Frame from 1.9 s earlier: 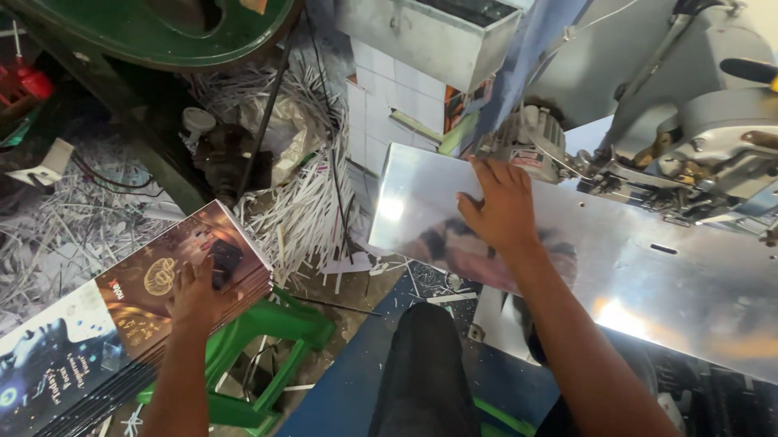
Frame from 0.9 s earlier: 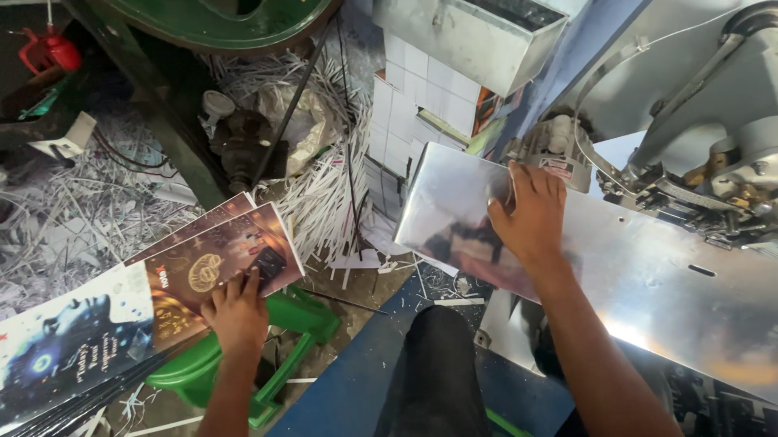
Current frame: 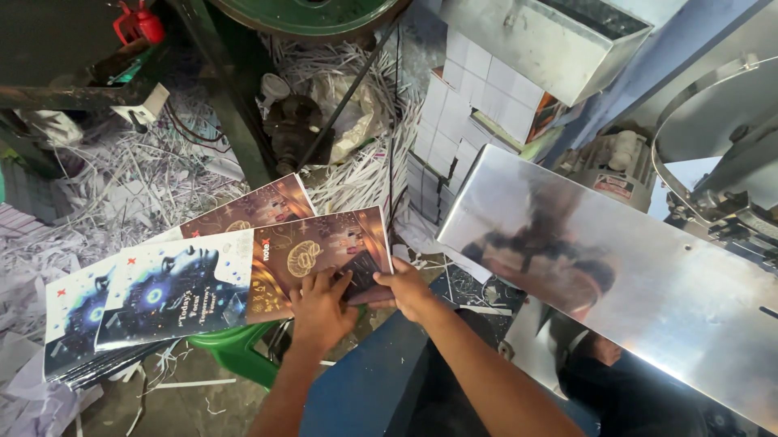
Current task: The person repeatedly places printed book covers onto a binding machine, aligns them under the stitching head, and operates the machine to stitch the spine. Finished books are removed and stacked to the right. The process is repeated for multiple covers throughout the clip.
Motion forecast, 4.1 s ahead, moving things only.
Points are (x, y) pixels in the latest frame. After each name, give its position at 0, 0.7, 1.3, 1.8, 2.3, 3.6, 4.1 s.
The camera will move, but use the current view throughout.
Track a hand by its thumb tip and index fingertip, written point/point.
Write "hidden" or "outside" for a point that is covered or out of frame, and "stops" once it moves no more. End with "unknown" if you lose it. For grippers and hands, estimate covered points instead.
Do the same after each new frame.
blue and brown printed booklet: (249, 277) (250, 278) (240, 279) (276, 278) (291, 276) (295, 266) (272, 243)
left hand: (345, 302)/(345, 271) (309, 245)/(303, 216) (297, 242)/(290, 229) (278, 240)/(281, 216) (206, 248)/(184, 226) (165, 311)/(147, 313) (102, 268)/(95, 259)
right hand: (377, 275)/(375, 260) (381, 283)/(381, 265) (379, 287)/(378, 282) (410, 297)/(403, 302) (430, 294)/(421, 302) (433, 256)/(429, 268) (437, 196)/(426, 224)

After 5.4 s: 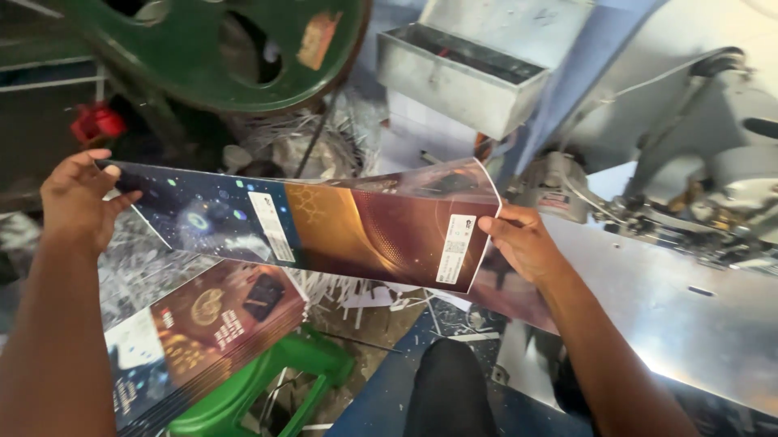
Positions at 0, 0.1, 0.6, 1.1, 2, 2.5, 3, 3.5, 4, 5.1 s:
blue and brown printed booklet: (292, 226) (318, 217) (396, 220) (447, 240) (509, 265) (534, 273) (537, 275) (543, 279) (591, 293) (646, 312)
left hand: (115, 171)/(107, 157) (151, 154)/(146, 140) (271, 134)/(271, 123) (334, 156)/(335, 147) (390, 179)/(392, 168) (407, 183)/(410, 171) (412, 185)/(414, 174) (418, 187)/(417, 174) (458, 201)/(457, 186) (504, 216)/(502, 200)
right hand: (488, 225)/(476, 215) (508, 225)/(496, 213) (564, 241)/(555, 238) (618, 254)/(622, 276) (701, 289)/(701, 295) (735, 303)/(760, 292) (734, 310)/(750, 275) (739, 314)/(750, 282) outside outside

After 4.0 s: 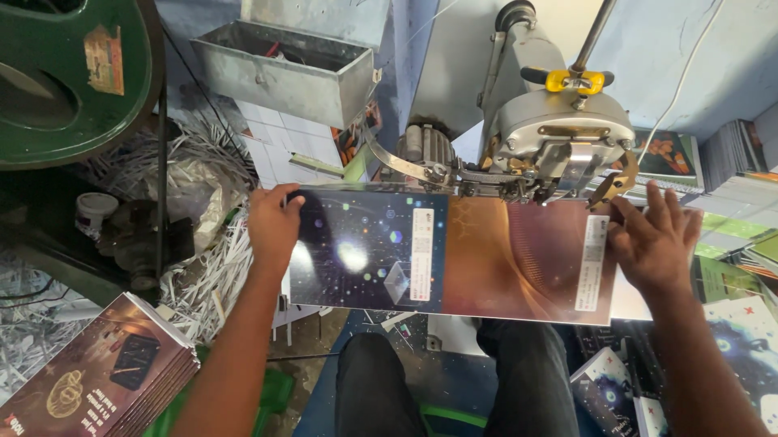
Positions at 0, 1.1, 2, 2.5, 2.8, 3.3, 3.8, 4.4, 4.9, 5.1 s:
blue and brown printed booklet: (446, 255) (496, 257) (532, 265) (556, 260) (557, 262) (591, 264) (611, 267) (653, 263) (679, 262) (683, 263)
left hand: (301, 202)/(295, 187) (348, 204)/(341, 189) (380, 210)/(372, 204) (402, 222)/(403, 206) (403, 225)/(404, 208) (436, 231)/(442, 210) (455, 231)/(465, 212) (492, 233)/(499, 210) (515, 231)/(522, 212) (517, 232)/(523, 213)
right hand: (615, 230)/(618, 203) (668, 234)/(673, 210) (604, 223)/(613, 214) (586, 221)/(596, 216) (588, 221)/(598, 215) (573, 225)/(575, 197) (595, 225)/(600, 210) (559, 227)/(570, 198) (569, 229)/(578, 198) (570, 229)/(582, 199)

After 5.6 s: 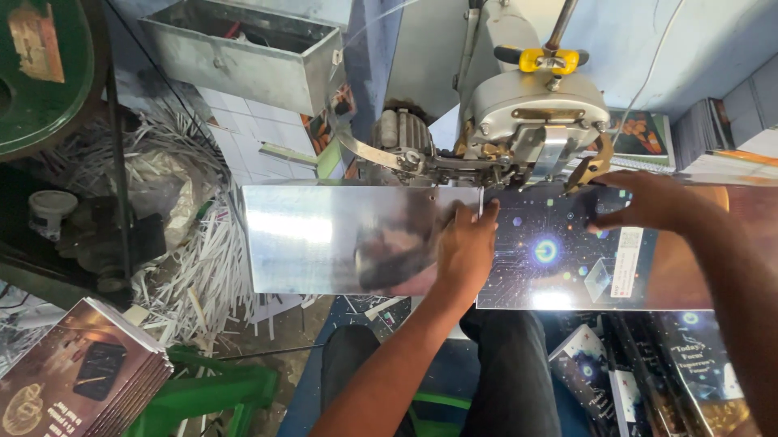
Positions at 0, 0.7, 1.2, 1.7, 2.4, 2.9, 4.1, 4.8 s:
blue and brown printed booklet: (654, 246) (673, 250) (716, 287) outside outside (768, 392) (727, 391) (727, 391)
left hand: (493, 224)/(496, 203) (514, 244)/(513, 205) (516, 253)/(508, 209) (554, 268)/(561, 231) (559, 269)/(567, 234) (559, 270)/(568, 233) (436, 244)/(436, 243) (339, 243)/(336, 233)
right hand: (595, 234)/(593, 185) (680, 241)/(675, 194) (750, 281)/(752, 263) outside outside outside (606, 252)/(617, 214) (443, 244)/(435, 217)

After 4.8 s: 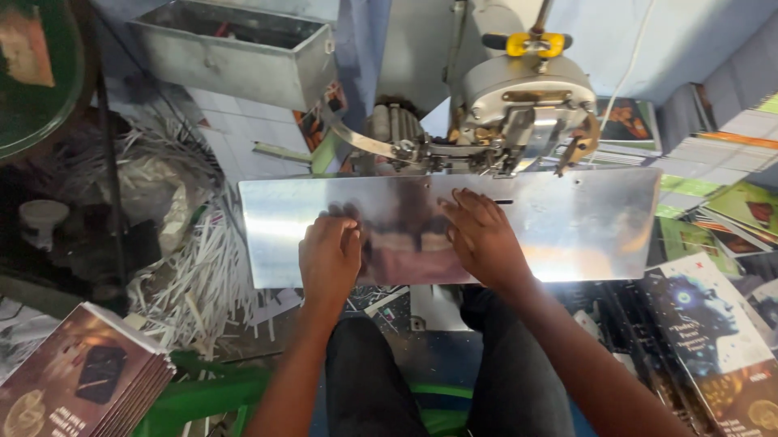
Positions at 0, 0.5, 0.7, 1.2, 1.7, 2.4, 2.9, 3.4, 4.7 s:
blue and brown printed booklet: (55, 395) (55, 395) (55, 395) outside outside outside outside outside outside
left hand: (355, 234)/(352, 225) (287, 261)/(277, 243) (260, 276)/(249, 257) (152, 358)/(120, 336) (156, 388)/(110, 371) (177, 405)/(160, 383) (204, 415)/(184, 388) (159, 381)/(107, 353) (155, 381)/(130, 355)
right hand: (455, 231)/(446, 205) (347, 229)/(331, 197) (309, 224)/(299, 186) (293, 224)/(291, 183) (295, 225)/(293, 184) (237, 310)/(233, 276) (232, 367)/(231, 357) (237, 366)/(230, 350) (241, 381)/(240, 382)

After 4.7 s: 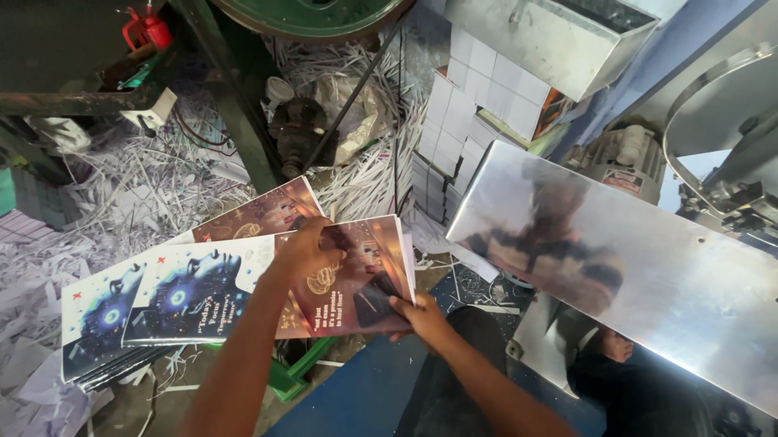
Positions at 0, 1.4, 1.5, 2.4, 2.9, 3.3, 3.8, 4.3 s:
blue and brown printed booklet: (265, 286) (306, 282) (308, 282) (277, 242) (282, 232) (290, 190) (397, 144) (475, 161)
left hand: (339, 257)/(329, 225) (198, 262)/(174, 258) (200, 277)/(181, 279) (107, 260)/(100, 239) (104, 226)/(94, 202) (89, 147)/(85, 134) (219, 68)/(215, 45) (310, 78)/(313, 59)
right hand: (394, 300)/(387, 299) (436, 292)/(429, 292) (437, 291)/(431, 291) (444, 186)/(420, 211) (451, 193)/(442, 195) (489, 186)/(474, 184) (590, 179)/(572, 169) (634, 200)/(620, 202)

